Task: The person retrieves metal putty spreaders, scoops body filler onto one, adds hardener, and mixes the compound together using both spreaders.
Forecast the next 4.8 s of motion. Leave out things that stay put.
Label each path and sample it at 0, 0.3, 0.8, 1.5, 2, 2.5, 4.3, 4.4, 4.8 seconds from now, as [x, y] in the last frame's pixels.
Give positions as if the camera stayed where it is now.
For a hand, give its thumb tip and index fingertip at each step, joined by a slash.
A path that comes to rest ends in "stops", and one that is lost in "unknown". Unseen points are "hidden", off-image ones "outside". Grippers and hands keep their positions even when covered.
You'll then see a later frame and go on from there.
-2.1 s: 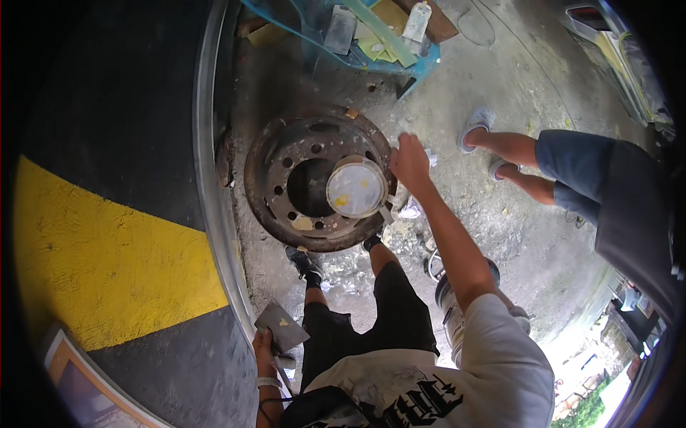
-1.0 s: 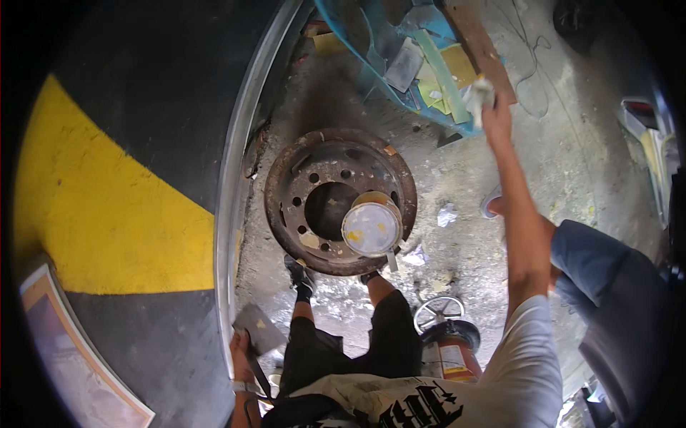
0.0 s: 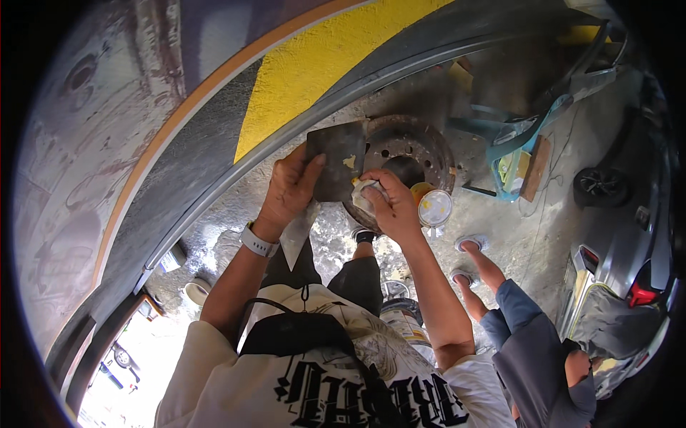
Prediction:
white hardener tube: [366, 195] [360, 199] [360, 212] [377, 219] [379, 222] [385, 223] [445, 231] [450, 226] [491, 195]
metal spreader with filler dab: [337, 160] [332, 160] [333, 168] [348, 173] [354, 174] [363, 177] [334, 183] [325, 191] [307, 239]
plain metal spreader: [297, 235] [294, 238] [293, 245] [304, 254] [307, 256] [310, 258] hidden hidden hidden
left hand: [323, 157]/[327, 144] [316, 159]/[319, 145] [317, 164]/[323, 149] [329, 170]/[329, 163] [338, 172]/[336, 163] [343, 179]/[342, 163] [324, 175]/[318, 162] [315, 186]/[310, 177] [296, 233]/[294, 227]
right hand: [368, 190]/[366, 180] [365, 196]/[362, 185] [366, 205]/[357, 201] [387, 193]/[387, 188] [391, 192]/[392, 188] [390, 197]/[391, 192] [456, 215]/[466, 191] [460, 210]/[471, 191] [501, 189]/[512, 185]

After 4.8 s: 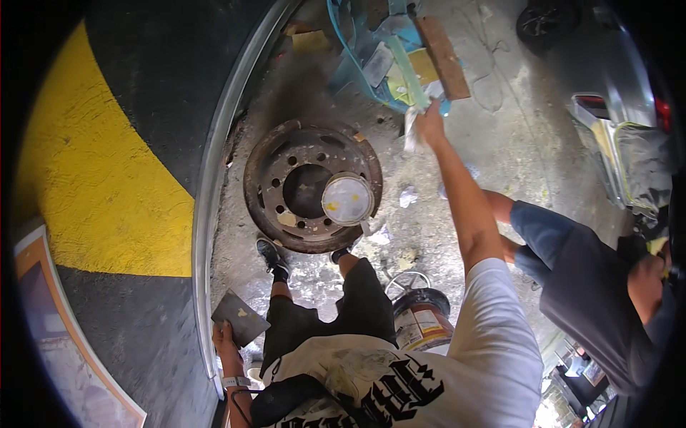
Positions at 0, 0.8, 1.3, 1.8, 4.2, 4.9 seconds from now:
white hardener tube: [413, 127] [399, 96] [399, 96] [399, 96] hidden hidden
metal spreader with filler dab: [240, 319] [241, 326] [239, 328] [240, 318] [490, 425] [546, 388]
plain metal spreader: hidden [248, 368] [241, 367] [241, 362] [486, 426] [520, 408]
left hand: [224, 322]/[224, 316] [227, 326]/[230, 320] [226, 327]/[227, 323] [226, 319]/[228, 312] [496, 422]/[495, 422] [551, 390]/[551, 382]
right hand: [417, 113]/[428, 96] [380, 209]/[378, 187] [360, 179]/[352, 160] [387, 192]/[387, 188] outside/[487, 423] [521, 410]/[524, 402]

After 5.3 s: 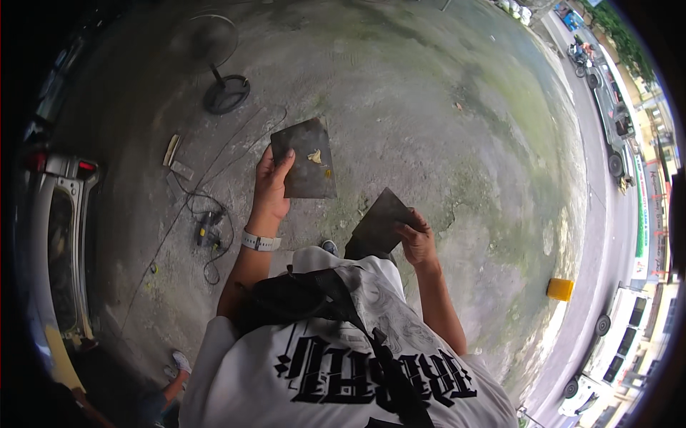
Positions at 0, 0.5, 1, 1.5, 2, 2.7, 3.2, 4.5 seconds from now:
metal spreader with filler dab: [303, 159] [322, 48] [312, 4] outside outside outside outside outside
plain metal spreader: [384, 223] [375, 86] [339, 1] outside outside outside outside outside
left hand: [289, 154]/[289, 142] [317, 43]/[316, 39] [310, 1]/outside outside outside outside outside outside
right hand: [396, 226]/[401, 209] [382, 83]/[381, 76] [349, 5]/outside outside outside outside outside outside

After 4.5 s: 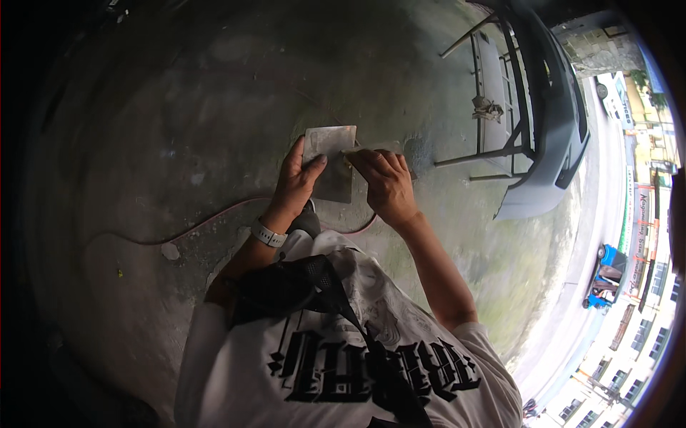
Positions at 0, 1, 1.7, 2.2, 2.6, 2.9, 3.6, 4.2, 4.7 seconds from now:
metal spreader with filler dab: [329, 163] outside outside outside outside outside outside stops
plain metal spreader: [378, 156] outside outside outside outside outside outside outside outside
left hand: [324, 155]/[322, 137] outside outside outside outside outside outside stops
right hand: [374, 177]/[355, 156] outside outside outside outside outside outside outside outside

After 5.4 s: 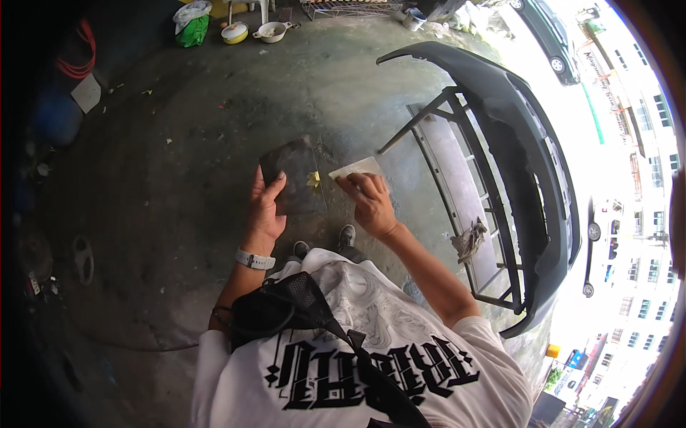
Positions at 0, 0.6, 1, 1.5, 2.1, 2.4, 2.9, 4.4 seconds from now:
metal spreader with filler dab: [294, 175] [284, 150] [289, 114] [306, 58] [333, 40] [342, 46] [397, 75] [464, 215]
plain metal spreader: [357, 172] [323, 182] [323, 119] [350, 65] [359, 72] [359, 69] [382, 101] [482, 212]
left hand: [282, 175]/[274, 155] [277, 150]/[271, 138] [279, 109]/[278, 98] [302, 52]/[303, 46] [332, 31]/[344, 31] [341, 42]/[354, 40] [400, 69]/[410, 69] [470, 207]/[469, 205]
right hand: [352, 201]/[336, 181] [333, 201]/[310, 181] [314, 156]/[309, 116] [342, 87]/[337, 59] [335, 79]/[347, 56] [338, 72]/[350, 54] [368, 109]/[387, 88] [505, 285]/[503, 284]

